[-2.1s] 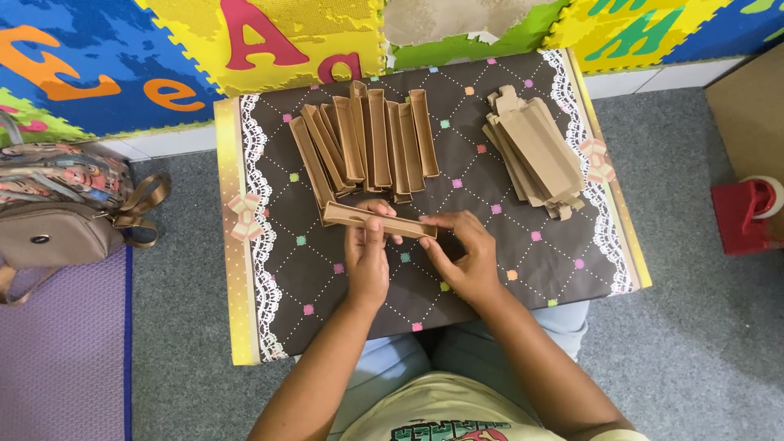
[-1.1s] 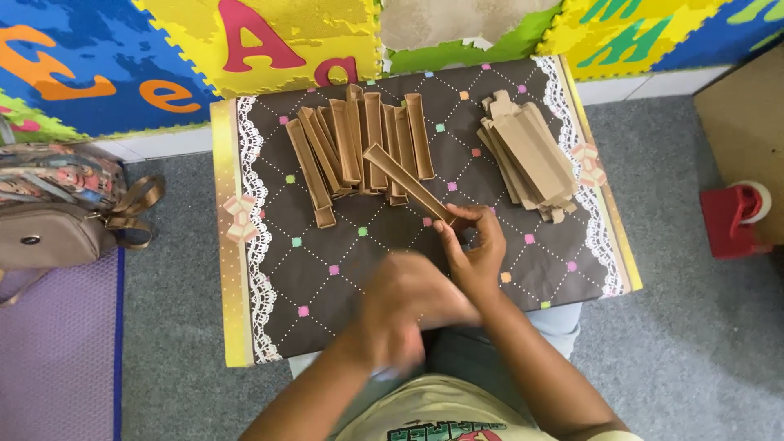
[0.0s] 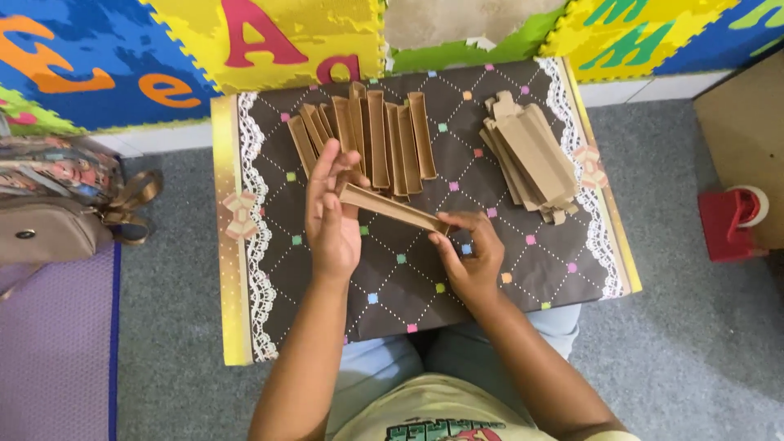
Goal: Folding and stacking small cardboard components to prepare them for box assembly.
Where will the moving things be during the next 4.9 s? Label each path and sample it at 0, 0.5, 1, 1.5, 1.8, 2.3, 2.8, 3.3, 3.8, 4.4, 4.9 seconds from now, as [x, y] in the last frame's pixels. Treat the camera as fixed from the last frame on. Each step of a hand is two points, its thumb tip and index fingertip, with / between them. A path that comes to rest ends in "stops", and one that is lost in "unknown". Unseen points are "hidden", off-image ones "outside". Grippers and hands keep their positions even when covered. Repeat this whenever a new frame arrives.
folded brown cardboard tray: [394, 209] [393, 212] [396, 203] [393, 195] [393, 192] [377, 217] [404, 236] [412, 259] [443, 228] [412, 217] [420, 233]
left hand: [327, 197]/[331, 145] [352, 206]/[358, 188] [412, 216]/[420, 205] [427, 221]/[432, 214] [415, 210]/[433, 191] [374, 195]/[372, 162] [412, 213]/[426, 183] [433, 230]/[450, 214] [417, 224]/[434, 186] [393, 198]/[400, 173] [414, 204]/[424, 187]
right hand: [430, 232]/[441, 217] [428, 234]/[436, 222] [425, 240]/[447, 225] [423, 239]/[438, 229] [417, 239]/[428, 235] [392, 263]/[406, 257] [429, 238]/[437, 212] [441, 224]/[439, 214] [492, 215]/[498, 210] [419, 231]/[428, 225] [421, 232]/[430, 227]

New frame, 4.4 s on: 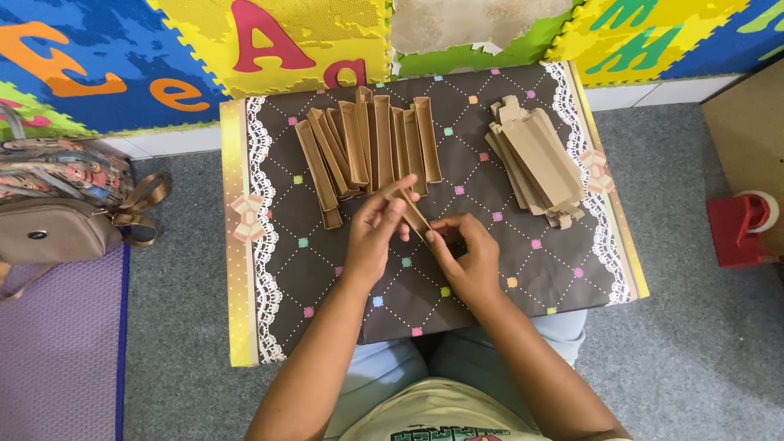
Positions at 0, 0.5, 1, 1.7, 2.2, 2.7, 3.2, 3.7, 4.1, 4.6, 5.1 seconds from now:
folded brown cardboard tray: [418, 220] [426, 236] [427, 221] [406, 210] [402, 205] [402, 203] [396, 216] [391, 221] [379, 226] [379, 225] [443, 172]
left hand: [399, 201]/[406, 177] [420, 208]/[430, 191] [415, 211]/[418, 193] [384, 194]/[394, 188] [393, 198]/[409, 193] [386, 196]/[414, 179] [397, 205]/[394, 166] [391, 207]/[382, 162] [342, 190]/[374, 178] [344, 190]/[374, 184] [425, 217]/[432, 203]
right hand: [425, 235]/[434, 228] [427, 235]/[436, 230] [426, 235]/[436, 221] [423, 239]/[428, 223] [421, 242]/[431, 219] [411, 256]/[416, 252] [402, 268]/[408, 266] [400, 270]/[406, 268] [397, 277]/[403, 275] [398, 274]/[404, 271] [437, 232]/[446, 232]

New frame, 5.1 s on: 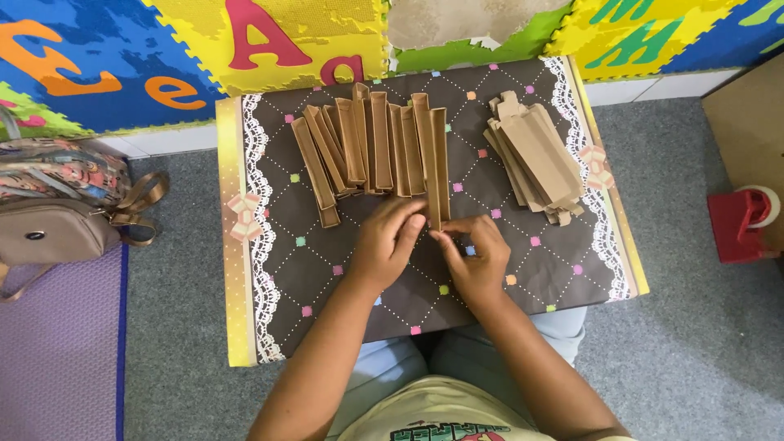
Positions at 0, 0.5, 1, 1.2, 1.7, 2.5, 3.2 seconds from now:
folded brown cardboard tray: [439, 169] [424, 160] [415, 150] stops
folded brown cardboard tray: [325, 148] [325, 148] [323, 149] [327, 153] [429, 194] [373, 218] [389, 197]
left hand: [422, 215]/[429, 201] [329, 197]/[326, 177] [331, 195]/[335, 189] [331, 192]/[337, 194] [422, 235]/[435, 235] [326, 186]/[350, 168] [412, 211]/[419, 213]
right hand: [434, 230]/[443, 230] [434, 217]/[438, 212] [430, 221]/[427, 202] [431, 222]/[427, 205] [425, 257]/[438, 215] [409, 264]/[410, 257] [422, 248]/[425, 242]

